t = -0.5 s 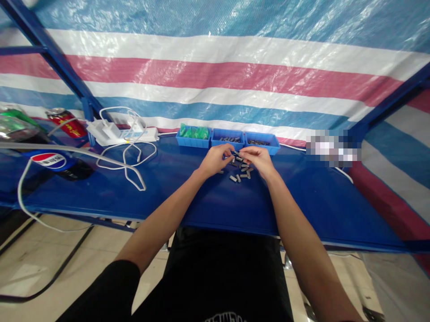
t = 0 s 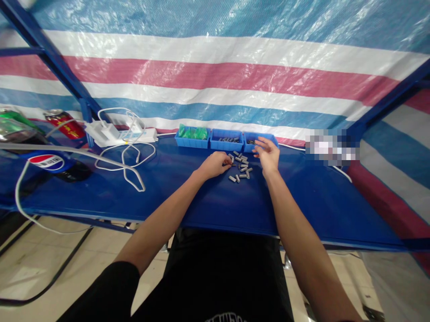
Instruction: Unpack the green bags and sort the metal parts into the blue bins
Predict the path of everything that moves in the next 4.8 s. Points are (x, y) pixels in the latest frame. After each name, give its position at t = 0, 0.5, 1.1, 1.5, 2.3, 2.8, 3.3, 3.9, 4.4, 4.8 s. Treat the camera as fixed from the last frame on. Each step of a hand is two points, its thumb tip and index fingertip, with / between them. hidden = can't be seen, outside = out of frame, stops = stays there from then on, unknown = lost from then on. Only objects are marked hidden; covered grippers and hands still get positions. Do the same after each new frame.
small dark metal pin: hidden hidden (234, 152) (234, 153) (234, 154) (244, 150) hidden hidden hidden hidden
left hand: (229, 166)/(231, 167) (229, 164)/(229, 167) (233, 155)/(233, 149) (230, 149)/(229, 146) (233, 155)/(231, 148) (231, 155)/(232, 156) (237, 167)/(240, 168) (229, 165)/(234, 166) (229, 159)/(235, 160) (235, 149)/(231, 152)
right hand: (255, 147)/(258, 138) (253, 146)/(254, 140) (242, 152)/(242, 148) (241, 154)/(240, 148) (238, 155)/(236, 152) (245, 149)/(245, 148) (254, 143)/(255, 139) (252, 144)/(253, 141) (251, 145)/(251, 142) (245, 146)/(244, 147)

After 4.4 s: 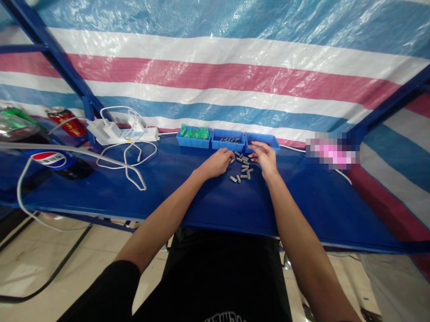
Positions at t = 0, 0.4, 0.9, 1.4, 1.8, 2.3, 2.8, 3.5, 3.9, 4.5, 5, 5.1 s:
small dark metal pin: (233, 157) (235, 151) (236, 152) (238, 154) (250, 147) hidden hidden hidden hidden hidden hidden hidden
left hand: (230, 159)/(235, 160) (236, 150)/(232, 153) (235, 148)/(230, 155) (237, 154)/(234, 155) (231, 157)/(229, 159) (229, 182)/(226, 168) (232, 183)/(228, 168) (225, 176)/(224, 168) (224, 165)/(229, 159) (235, 155)/(231, 152) (236, 159)/(232, 154) (236, 159)/(233, 154)
right hand: (251, 146)/(251, 143) (246, 147)/(245, 148) (241, 152)/(240, 150) (240, 155)/(239, 153) (250, 147)/(251, 144) (245, 177)/(246, 155) (234, 169)/(236, 158) (238, 158)/(237, 155) (239, 156)/(238, 154) (236, 160)/(235, 156) stops

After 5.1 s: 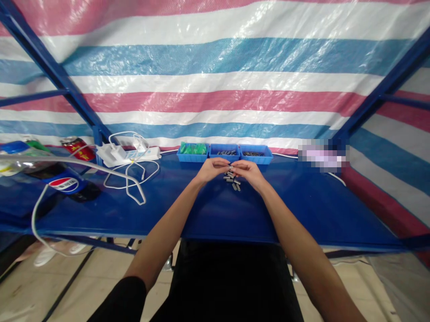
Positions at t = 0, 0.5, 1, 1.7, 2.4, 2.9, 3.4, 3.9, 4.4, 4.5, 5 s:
small silver metal sleeve: (230, 165) (225, 156) hidden hidden hidden hidden hidden hidden hidden hidden hidden
small silver metal sleeve: hidden hidden hidden (222, 168) (231, 162) (231, 163) (233, 163) (232, 163) hidden hidden hidden
left hand: (233, 170)/(229, 166) (228, 158)/(224, 156) (223, 168)/(228, 167) (219, 170)/(222, 170) (232, 161)/(229, 164) (232, 163)/(228, 163) (233, 168)/(231, 160) (232, 164)/(229, 161) (228, 159)/(226, 155) (230, 160)/(228, 158) (231, 164)/(231, 163)
right hand: (231, 170)/(232, 166) (237, 163)/(237, 162) (239, 163)/(238, 162) (238, 164)/(237, 163) (234, 167)/(234, 162) (234, 166)/(233, 164) (235, 165)/(235, 163) (237, 164)/(236, 164) (239, 172)/(236, 170) (238, 172)/(236, 172) (239, 167)/(238, 168)

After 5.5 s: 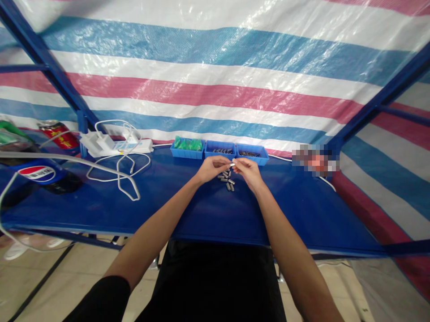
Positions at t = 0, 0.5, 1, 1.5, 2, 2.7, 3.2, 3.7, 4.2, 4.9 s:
small silver metal sleeve: (232, 165) (229, 163) (229, 163) (217, 149) hidden hidden hidden hidden hidden hidden
small silver metal sleeve: hidden hidden hidden hidden (230, 167) (234, 164) (232, 163) (230, 163) (229, 161) (222, 157)
left hand: (232, 167)/(231, 164) (229, 164)/(226, 162) (230, 165)/(227, 162) (220, 156)/(217, 149) (223, 157)/(223, 156) (223, 158)/(223, 159) (230, 165)/(228, 163) (230, 165)/(229, 164) (231, 166)/(227, 163) (223, 158)/(220, 156)
right hand: (234, 161)/(233, 162) (232, 164)/(231, 162) (232, 165)/(231, 163) (232, 166)/(230, 164) (234, 171)/(227, 169) (234, 166)/(233, 163) (235, 161)/(236, 160) (234, 162)/(235, 160) (231, 166)/(233, 161) (237, 161)/(239, 159)

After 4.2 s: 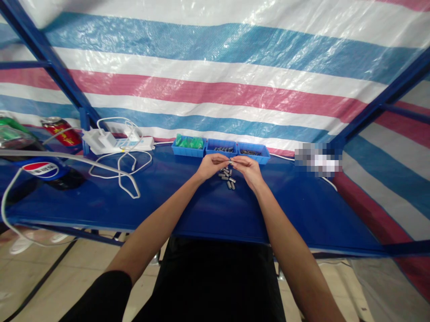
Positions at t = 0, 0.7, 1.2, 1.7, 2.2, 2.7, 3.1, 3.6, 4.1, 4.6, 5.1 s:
small silver metal sleeve: hidden hidden hidden (237, 167) (234, 162) (230, 162) (230, 162) (229, 160) hidden hidden hidden
left hand: (231, 164)/(228, 161) (224, 156)/(221, 154) (222, 153)/(218, 147) (226, 156)/(222, 155) (227, 158)/(225, 157) (230, 163)/(227, 161) (230, 163)/(228, 160) (228, 159)/(228, 158) (221, 154)/(221, 150) (221, 162)/(227, 161) (222, 162)/(227, 161)

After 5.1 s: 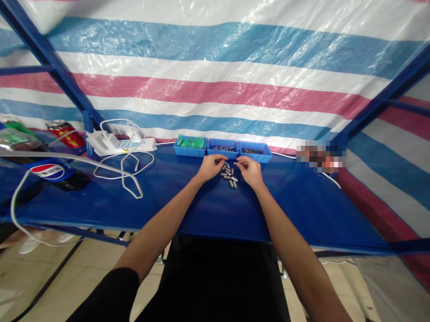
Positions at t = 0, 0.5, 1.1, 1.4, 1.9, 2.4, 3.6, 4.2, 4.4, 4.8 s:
small silver metal sleeve: (236, 162) (234, 161) (231, 161) (223, 154) hidden hidden hidden hidden hidden hidden
left hand: (224, 161)/(229, 160) (231, 163)/(233, 160) (232, 161)/(230, 159) (226, 156)/(223, 152) (223, 159)/(228, 155) (219, 164)/(227, 161) (231, 157)/(229, 160) (231, 160)/(228, 158) (228, 158)/(226, 157) (227, 157)/(231, 153)

